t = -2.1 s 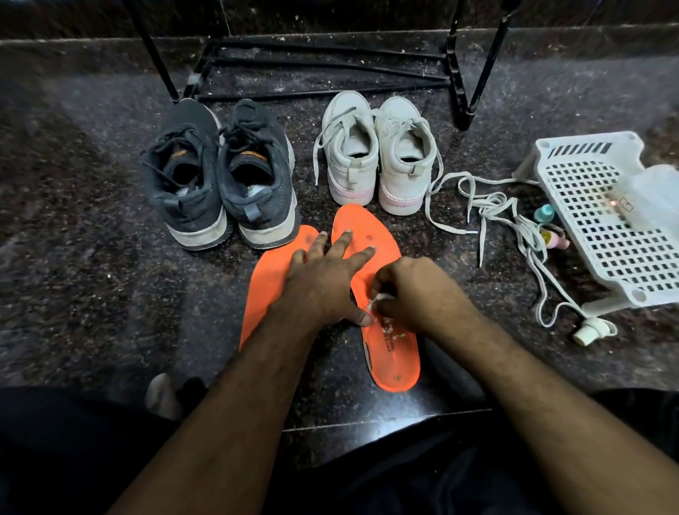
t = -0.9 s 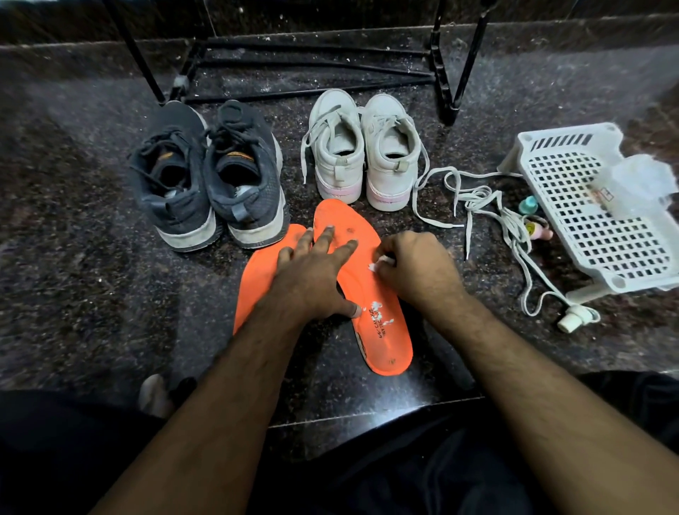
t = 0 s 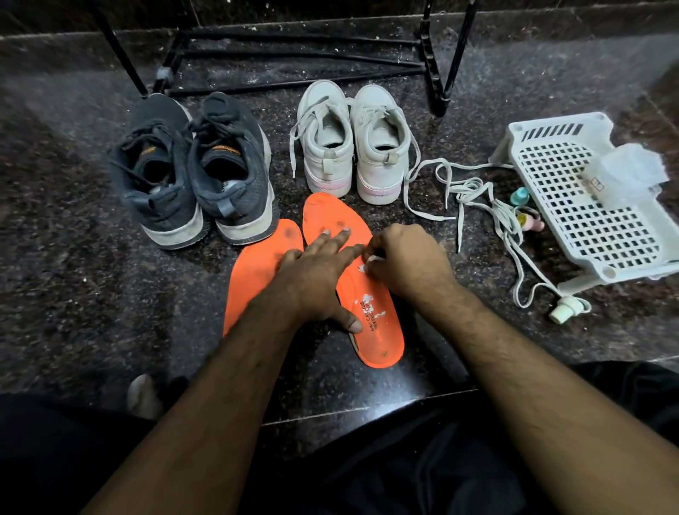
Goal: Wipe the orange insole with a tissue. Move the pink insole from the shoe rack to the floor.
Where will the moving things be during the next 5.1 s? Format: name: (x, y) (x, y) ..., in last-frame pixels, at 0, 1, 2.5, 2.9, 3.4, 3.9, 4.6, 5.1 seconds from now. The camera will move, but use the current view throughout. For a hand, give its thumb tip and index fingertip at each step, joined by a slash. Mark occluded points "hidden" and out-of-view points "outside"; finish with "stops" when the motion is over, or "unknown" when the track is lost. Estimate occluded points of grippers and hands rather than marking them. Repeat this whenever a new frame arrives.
crumpled white tissue: (368, 264) (359, 293) (380, 329) (398, 300) (422, 230) (446, 15) (437, 44) (437, 103)
pink insole: hidden hidden outside outside outside outside outside (333, 28)
pink insole: hidden hidden outside outside outside outside outside (426, 84)
left hand: (355, 329)/(361, 241) (355, 330)/(360, 239) (374, 359)/(362, 278) (363, 353)/(339, 271) (403, 255)/(393, 206) (418, 5)/outside outside (358, 56)/(338, 73)
right hand: (366, 264)/(367, 254) (355, 301)/(357, 293) (383, 335)/(372, 329) (409, 301)/(395, 298) (423, 220)/(423, 223) (461, 1)/outside (439, 17)/outside (454, 114)/(459, 107)

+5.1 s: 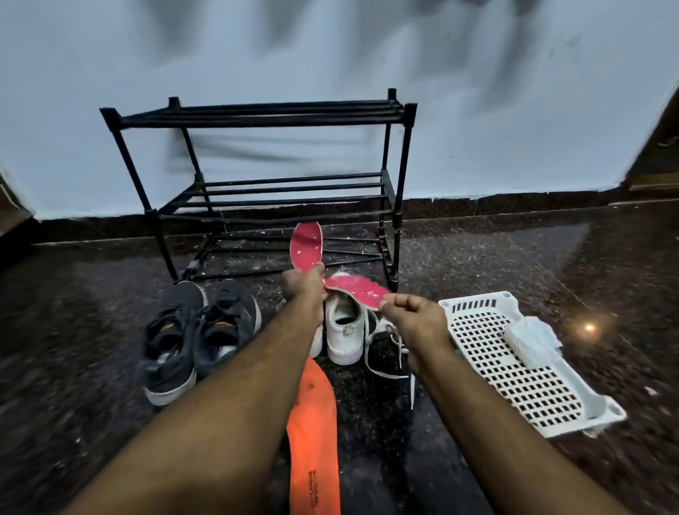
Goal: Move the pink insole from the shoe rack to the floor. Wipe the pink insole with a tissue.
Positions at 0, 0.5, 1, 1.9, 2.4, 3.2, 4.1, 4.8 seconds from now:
crumpled white tissue: (374, 293) (379, 325) (377, 341) (386, 371) (396, 393) outside hidden (386, 422)
pink insole: (307, 247) (313, 267) (315, 268) (322, 281) (336, 316) (355, 475) (368, 468) (381, 459)
pink insole: (358, 289) (362, 288) (370, 298) (372, 312) (378, 330) (412, 491) (420, 458) (420, 458)
left hand: (321, 265)/(310, 272) (331, 281)/(325, 278) (328, 292)/(319, 294) (325, 303)/(331, 297) (330, 374)/(344, 336) outside (356, 483)/(359, 447) (371, 478)/(354, 424)
right hand: (379, 306)/(381, 302) (376, 305)/(381, 297) (372, 327)/(369, 309) (382, 358)/(374, 335) (391, 383)/(380, 359) outside (383, 447)/(373, 438) (387, 432)/(373, 411)

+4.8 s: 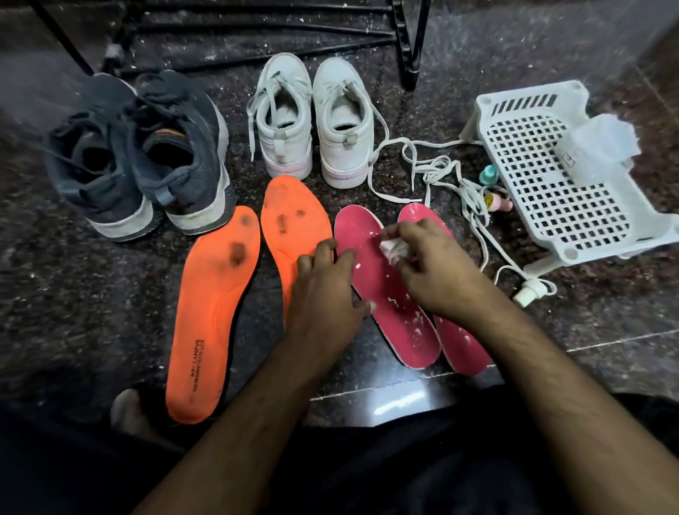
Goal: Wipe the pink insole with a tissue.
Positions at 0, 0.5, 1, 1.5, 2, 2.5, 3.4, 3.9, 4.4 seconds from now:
crumpled white tissue: (394, 251) (390, 270) (365, 282) (361, 292) (357, 278) (370, 245) (378, 241) (389, 316) (376, 252)
pink insole: (385, 287) (387, 313) (386, 317) (385, 318) (386, 323) (388, 316) (387, 319) (386, 326) (386, 325)
left hand: (374, 304)/(355, 253) (378, 319)/(363, 245) (375, 323)/(363, 243) (376, 323)/(365, 244) (372, 321)/(360, 237) (377, 326)/(361, 238) (373, 330)/(357, 239) (376, 335)/(358, 245) (372, 334)/(361, 244)
right hand: (395, 260)/(378, 238) (389, 271)/(390, 260) (369, 285)/(354, 275) (369, 300)/(357, 289) (356, 287)/(358, 286) (377, 249)/(375, 247) (390, 247)/(382, 245) (391, 310)/(404, 301) (380, 249)/(381, 247)

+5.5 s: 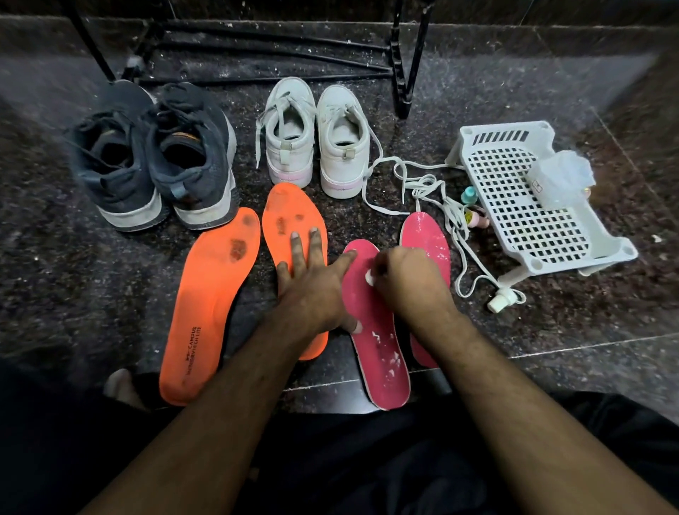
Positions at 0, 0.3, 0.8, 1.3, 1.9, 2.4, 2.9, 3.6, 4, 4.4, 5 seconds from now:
crumpled white tissue: (370, 277) (361, 254) (358, 254) (351, 275) (362, 282) (353, 283) (355, 282) (355, 312) (361, 282) (367, 310) (359, 330)
pink insole: (373, 323) (374, 322) (361, 292) (360, 292) (360, 279) (356, 262) stops
left hand: (361, 331)/(354, 247) (361, 330)/(352, 242) (358, 292)/(358, 222) (355, 331)/(357, 241) (355, 316)/(350, 234) (358, 312)/(362, 247) (359, 325)/(367, 260) (357, 340)/(367, 253) (357, 341)/(364, 256) (358, 342)/(358, 240) (359, 345)/(357, 244)
right hand: (373, 272)/(379, 269) (365, 252)/(360, 250) (364, 266)/(352, 248) (364, 271)/(348, 264) (369, 284)/(355, 273) (364, 283)/(350, 278) (363, 284)/(355, 279) (362, 317)/(356, 313) (366, 276)/(360, 275) (361, 303)/(368, 299) (359, 316)/(354, 316)

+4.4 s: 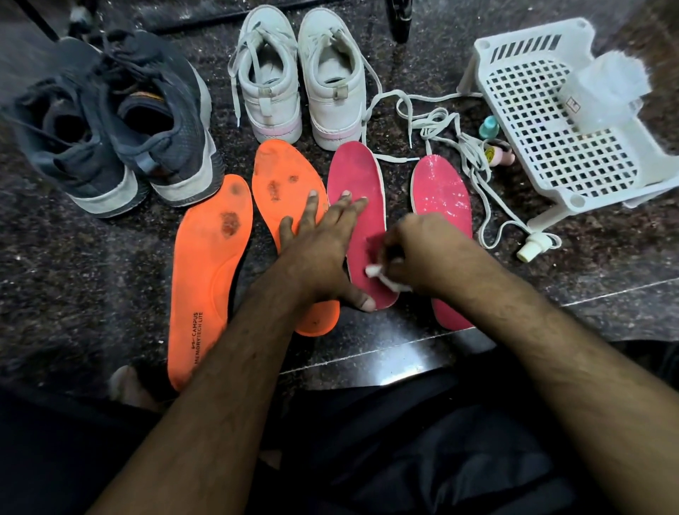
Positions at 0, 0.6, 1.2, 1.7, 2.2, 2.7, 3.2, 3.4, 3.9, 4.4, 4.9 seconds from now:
crumpled white tissue: (380, 275) (373, 297) (356, 215) (354, 240) (345, 232) (377, 212) (367, 217) (361, 232) (361, 242) (361, 238) (380, 179)
pink insole: (363, 224) (362, 225) (363, 227) (363, 229) (364, 230) (364, 232) (359, 241) (358, 243) (359, 245) (359, 253) (366, 256)
left hand: (374, 311)/(363, 197) (375, 314)/(361, 201) (367, 286)/(342, 190) (371, 289)/(342, 194) (368, 290)/(336, 193) (362, 294)/(335, 196) (369, 269)/(353, 190) (370, 275)/(350, 191) (365, 305)/(348, 193) (368, 305)/(351, 202) (368, 292)/(351, 200)
right hand: (373, 269)/(380, 262) (372, 283)/(366, 283) (360, 213)/(356, 209) (353, 237)/(350, 231) (358, 233)/(342, 231) (380, 207)/(372, 202) (365, 220)/(365, 207) (361, 235)/(359, 223) (363, 249)/(355, 237) (364, 238)/(358, 229) (389, 180)/(382, 173)

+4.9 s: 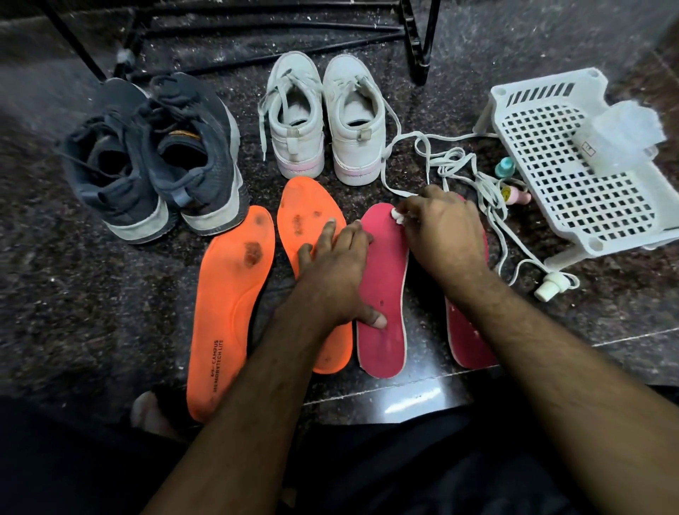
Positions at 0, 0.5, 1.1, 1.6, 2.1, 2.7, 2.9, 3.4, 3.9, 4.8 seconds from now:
crumpled white tissue: (398, 214) (396, 233) (394, 255) (402, 223) (386, 251) (390, 249) (413, 244) (391, 240) (414, 232) (386, 280)
pink insole: (383, 289) (388, 292) (390, 293) (392, 293) (393, 296) (395, 298) (396, 299) (396, 293) (401, 282) (379, 251)
left hand: (385, 325)/(370, 234) (392, 330)/(363, 205) (396, 330)/(370, 214) (394, 333)/(368, 214) (394, 335)/(375, 231) (395, 334)/(373, 230) (399, 333)/(372, 230) (401, 329)/(373, 227) (404, 308)/(379, 216) (389, 314)/(382, 230)
right hand: (407, 216)/(400, 209) (375, 281)/(374, 261) (386, 249)/(389, 241) (399, 223)/(405, 214) (383, 259)/(388, 250) (377, 257)/(385, 248) (409, 239)/(420, 229) (387, 242)/(392, 235) (411, 231)/(416, 227) (389, 278)/(379, 273)

